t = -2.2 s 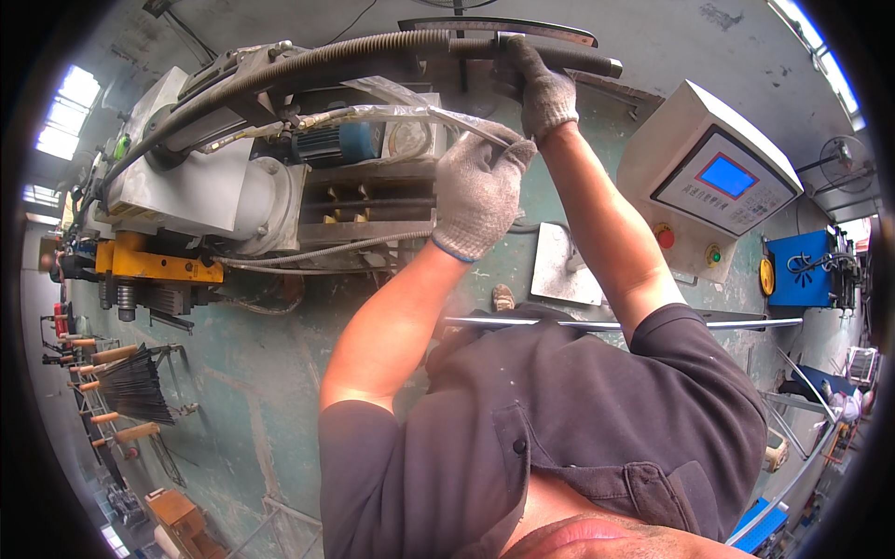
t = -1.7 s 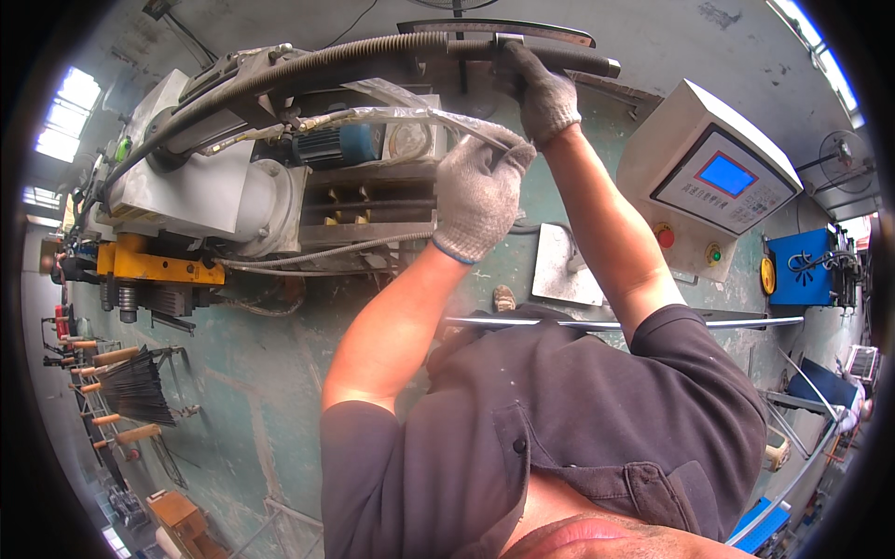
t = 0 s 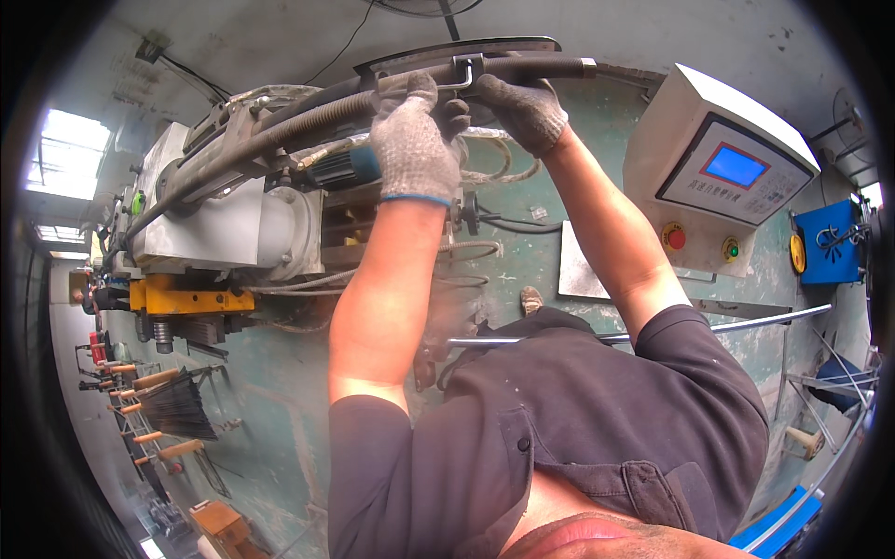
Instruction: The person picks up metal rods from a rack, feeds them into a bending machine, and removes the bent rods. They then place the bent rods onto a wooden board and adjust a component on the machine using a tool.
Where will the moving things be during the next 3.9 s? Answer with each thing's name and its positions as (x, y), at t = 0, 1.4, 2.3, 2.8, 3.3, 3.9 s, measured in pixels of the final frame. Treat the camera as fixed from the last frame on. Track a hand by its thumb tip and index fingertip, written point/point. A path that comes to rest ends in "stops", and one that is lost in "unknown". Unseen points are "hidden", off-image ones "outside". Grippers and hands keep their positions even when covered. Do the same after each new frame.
long silver L-shaped hex key: (417, 91) (398, 92) (389, 92) (385, 82) (393, 71) hidden
left hand: (424, 72)/(421, 79) (402, 73)/(407, 76) (312, 66)/(325, 63) (292, 53)/(317, 46) (295, 33)/(322, 35) (670, 9)/(659, 9)
right hand: (479, 83)/(467, 71) (468, 73)/(467, 69) (462, 90)/(459, 81) (461, 92)/(460, 75) (459, 95)/(462, 71) (470, 97)/(475, 75)

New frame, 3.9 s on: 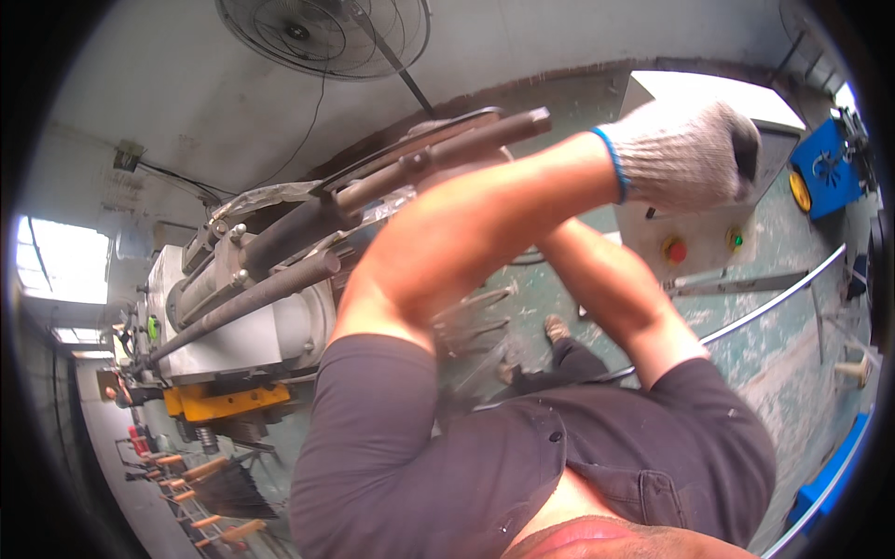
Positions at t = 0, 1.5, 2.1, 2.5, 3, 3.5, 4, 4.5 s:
long silver L-shaped hex key: hidden (369, 195) (375, 191) (368, 182) (354, 163) (352, 168) (351, 180) (346, 183)
left hand: (620, 42)/(608, 40) (348, 186)/(358, 181) (353, 186)/(360, 182) (327, 185)/(345, 176) (335, 149)/(339, 153) (376, 154)/(366, 157) (373, 165)/(363, 166) (356, 171)/(352, 171)
right hand: (443, 169)/(444, 141) (444, 182)/(437, 176) (431, 163)/(431, 174) (432, 155)/(427, 171) (435, 151)/(420, 167) (432, 159)/(436, 174) (432, 173)/(469, 153) (419, 171)/(429, 145)

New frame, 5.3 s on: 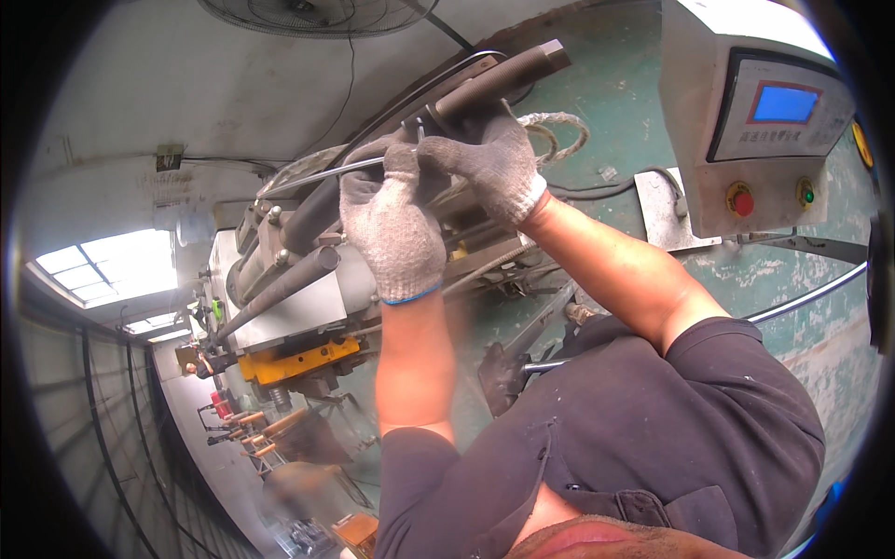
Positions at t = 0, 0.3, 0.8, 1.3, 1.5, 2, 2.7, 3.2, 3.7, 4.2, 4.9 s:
long silver L-shaped hex key: (350, 168) (350, 170) (347, 169) (354, 168) (349, 173) (350, 166) (333, 173) (330, 156) (326, 156) (328, 155) (327, 117)
left hand: (393, 143)/(391, 136) (397, 141)/(395, 137) (395, 137)/(387, 138) (393, 140)/(395, 141) (401, 142)/(397, 139) (401, 141)/(397, 137) (369, 148)/(372, 144) (411, 144)/(397, 140) (408, 143)/(393, 138) (405, 143)/(392, 140) (402, 135)/(394, 129)
right hand: (420, 148)/(438, 97) (426, 143)/(441, 95) (432, 151)/(437, 109) (434, 152)/(427, 116) (435, 152)/(431, 118) (435, 152)/(429, 117) (436, 150)/(428, 122) (435, 149)/(429, 113) (436, 152)/(433, 118) (437, 153)/(424, 110) (434, 153)/(428, 117)

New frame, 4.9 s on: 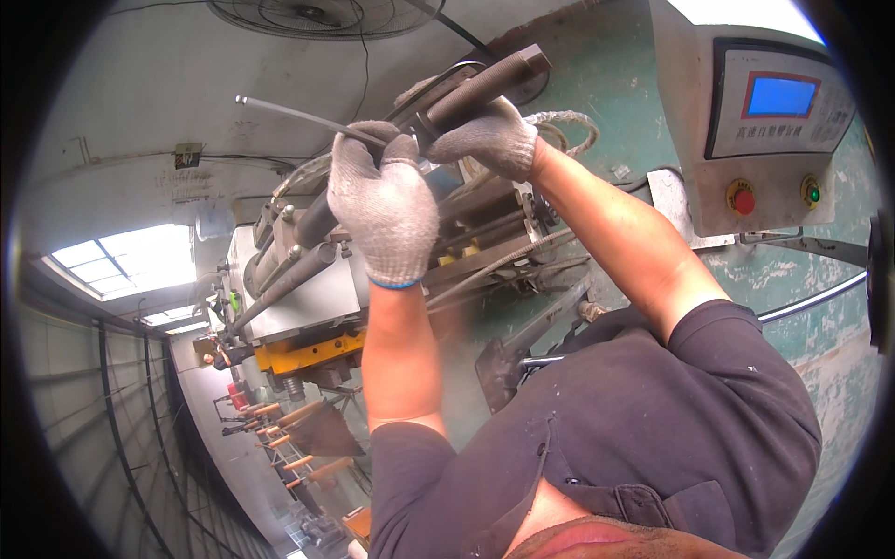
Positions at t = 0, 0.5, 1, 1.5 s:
long silver L-shaped hex key: (330, 124) (329, 122) (344, 100) (363, 72)
left hand: (400, 139)/(392, 134) (401, 140)/(394, 131) (411, 142)/(412, 150) (417, 137)/(441, 121)
right hand: (432, 154)/(427, 121) (432, 156)/(424, 117) (432, 150)/(427, 123) (447, 142)/(444, 121)

